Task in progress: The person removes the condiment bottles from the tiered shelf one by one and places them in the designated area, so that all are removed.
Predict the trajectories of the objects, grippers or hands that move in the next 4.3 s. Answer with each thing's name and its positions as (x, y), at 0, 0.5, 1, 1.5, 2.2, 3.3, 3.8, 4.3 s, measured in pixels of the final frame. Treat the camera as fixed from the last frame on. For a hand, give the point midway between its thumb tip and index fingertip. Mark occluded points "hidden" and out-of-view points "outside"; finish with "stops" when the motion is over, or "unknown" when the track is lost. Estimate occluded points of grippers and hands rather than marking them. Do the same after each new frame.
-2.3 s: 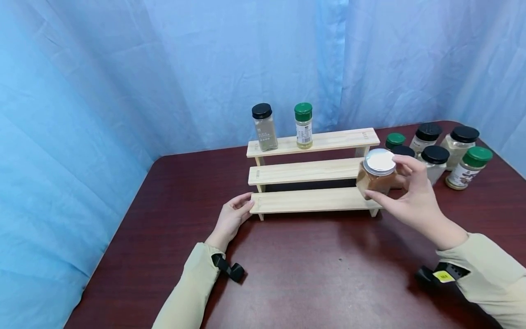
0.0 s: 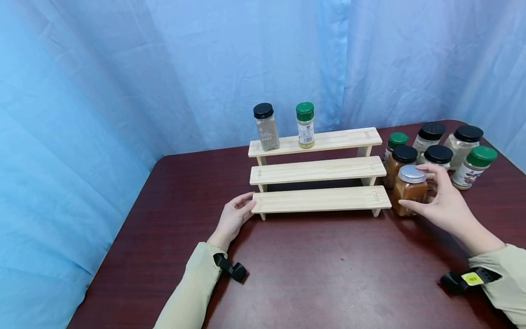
right hand: (414, 183) (413, 184) (415, 183) (429, 175) (405, 170) (336, 159) (322, 134) (313, 124)

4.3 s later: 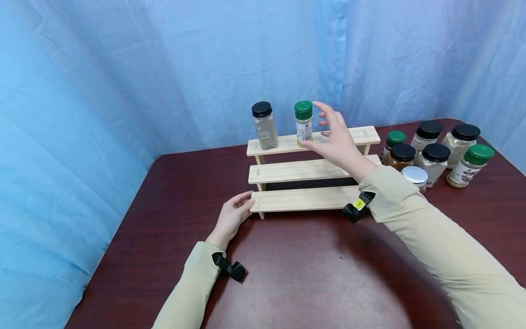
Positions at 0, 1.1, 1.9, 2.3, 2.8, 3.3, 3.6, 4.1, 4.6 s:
green-capped spice bottle with white label: (304, 124) (304, 125) (309, 126) (308, 135) (322, 149) (346, 164) (353, 169) (382, 172) (420, 171)
right hand: (311, 123) (308, 122) (313, 123) (314, 130) (330, 144) (354, 161) (362, 166) (392, 170) (428, 168)

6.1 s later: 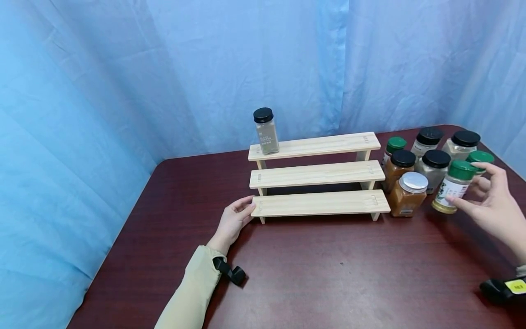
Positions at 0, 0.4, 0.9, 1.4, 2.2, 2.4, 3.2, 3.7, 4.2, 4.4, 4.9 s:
right hand: (461, 178) (452, 180) (450, 185) (454, 188) (458, 179) (465, 173) (443, 173) (412, 185) (382, 187) (368, 187) (336, 175)

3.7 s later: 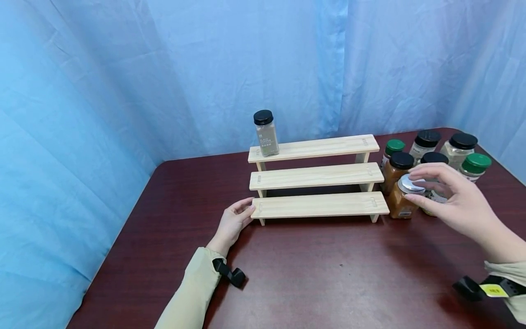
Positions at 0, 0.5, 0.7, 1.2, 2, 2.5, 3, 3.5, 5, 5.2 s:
black-lidded square jar of grey powder: (266, 133) (266, 133) (266, 133) (266, 133) (266, 133) (266, 133) (266, 133) (266, 133) (268, 139) (276, 141)
right hand: (411, 187) (381, 188) (368, 188) (336, 176) (292, 139) (277, 132) (272, 133) (271, 132) (272, 136) (279, 138)

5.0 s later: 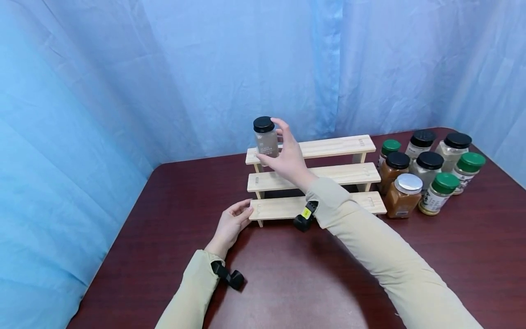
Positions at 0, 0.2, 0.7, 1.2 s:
black-lidded square jar of grey powder: (265, 141) (273, 143) (298, 150) (332, 161)
right hand: (269, 138) (277, 139) (301, 149) (338, 162)

